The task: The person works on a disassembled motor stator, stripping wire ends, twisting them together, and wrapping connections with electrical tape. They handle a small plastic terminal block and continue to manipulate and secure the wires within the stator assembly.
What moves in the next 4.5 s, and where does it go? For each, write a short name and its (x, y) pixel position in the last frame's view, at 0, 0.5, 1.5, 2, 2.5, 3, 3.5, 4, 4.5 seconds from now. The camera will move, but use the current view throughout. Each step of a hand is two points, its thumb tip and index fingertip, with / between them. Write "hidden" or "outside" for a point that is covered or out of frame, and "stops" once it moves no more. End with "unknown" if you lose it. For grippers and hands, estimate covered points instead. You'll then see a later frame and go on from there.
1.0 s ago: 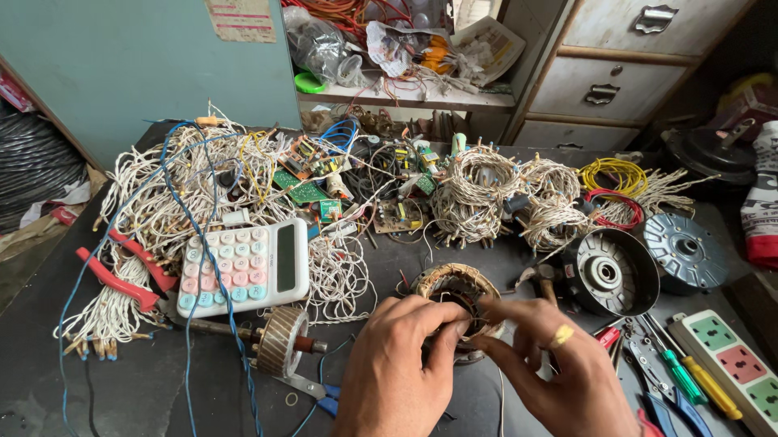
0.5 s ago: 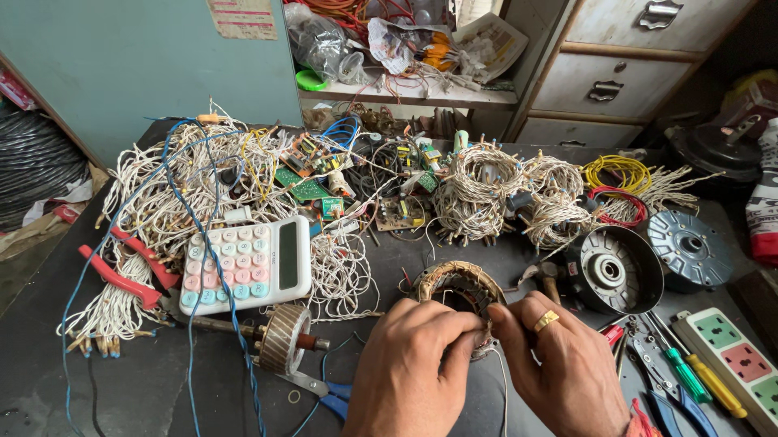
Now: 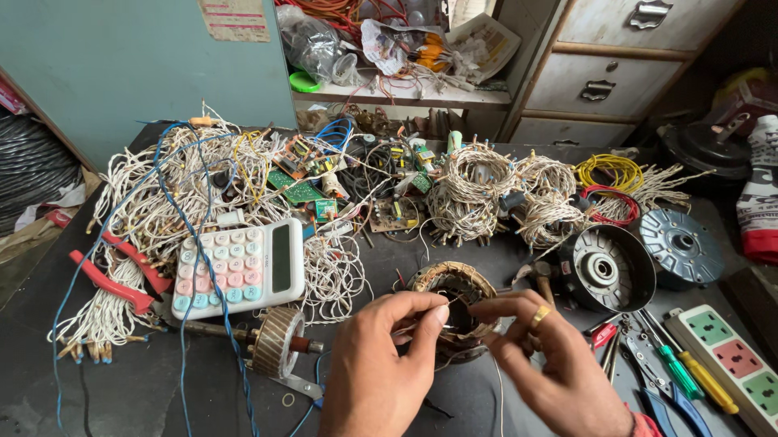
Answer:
thin twisted white, blue and orange wires: (438, 328) (435, 332) (410, 354) (427, 351) (416, 339) (405, 335) (397, 336) (405, 342) (409, 356)
left hand: (441, 309)/(440, 295) (441, 310)/(431, 299) (416, 329)/(425, 312) (426, 339)/(432, 321) (407, 350)/(404, 334) (393, 343)/(389, 325) (385, 349)/(386, 333) (389, 347)/(396, 333) (402, 374)/(396, 351)
right hand: (489, 341)/(477, 316) (459, 362)/(457, 309) (465, 342)/(467, 295) (458, 351)/(443, 353) (461, 334)/(447, 336) (462, 328)/(450, 328) (461, 329)/(451, 326) (458, 331)/(447, 324) (456, 333)/(445, 330)

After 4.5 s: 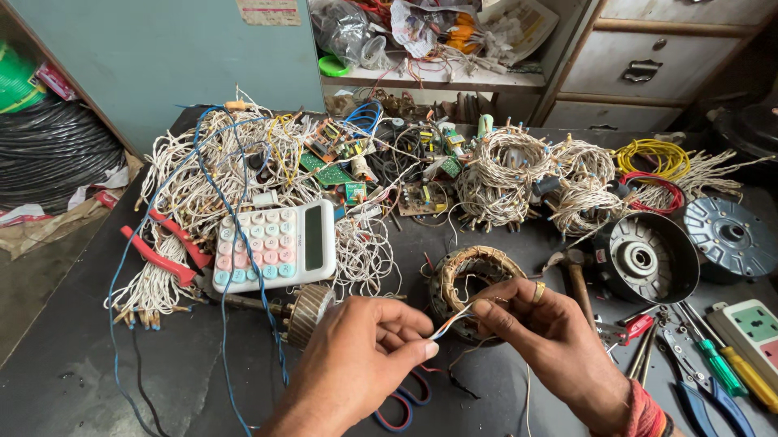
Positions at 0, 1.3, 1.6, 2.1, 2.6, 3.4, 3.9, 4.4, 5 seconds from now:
thin twisted white, blue and orange wires: (438, 334) (416, 353) (418, 359) (429, 333) (413, 323) (409, 316) (412, 316) (403, 304) (410, 305)
left hand: (431, 350)/(425, 328) (426, 341)/(429, 358) (410, 369)/(427, 370) (406, 350)/(402, 340) (375, 340)/(371, 322) (367, 337)/(373, 310) (369, 327)/(362, 314) (376, 325)/(358, 315) (372, 321)/(372, 289)
right hand: (485, 313)/(474, 310) (492, 311)/(480, 307) (487, 316)/(476, 311) (497, 310)/(483, 307) (494, 305)/(482, 308) (498, 303)/(487, 306) (498, 303)/(486, 306) (498, 300)/(491, 305) (510, 283)/(495, 288)

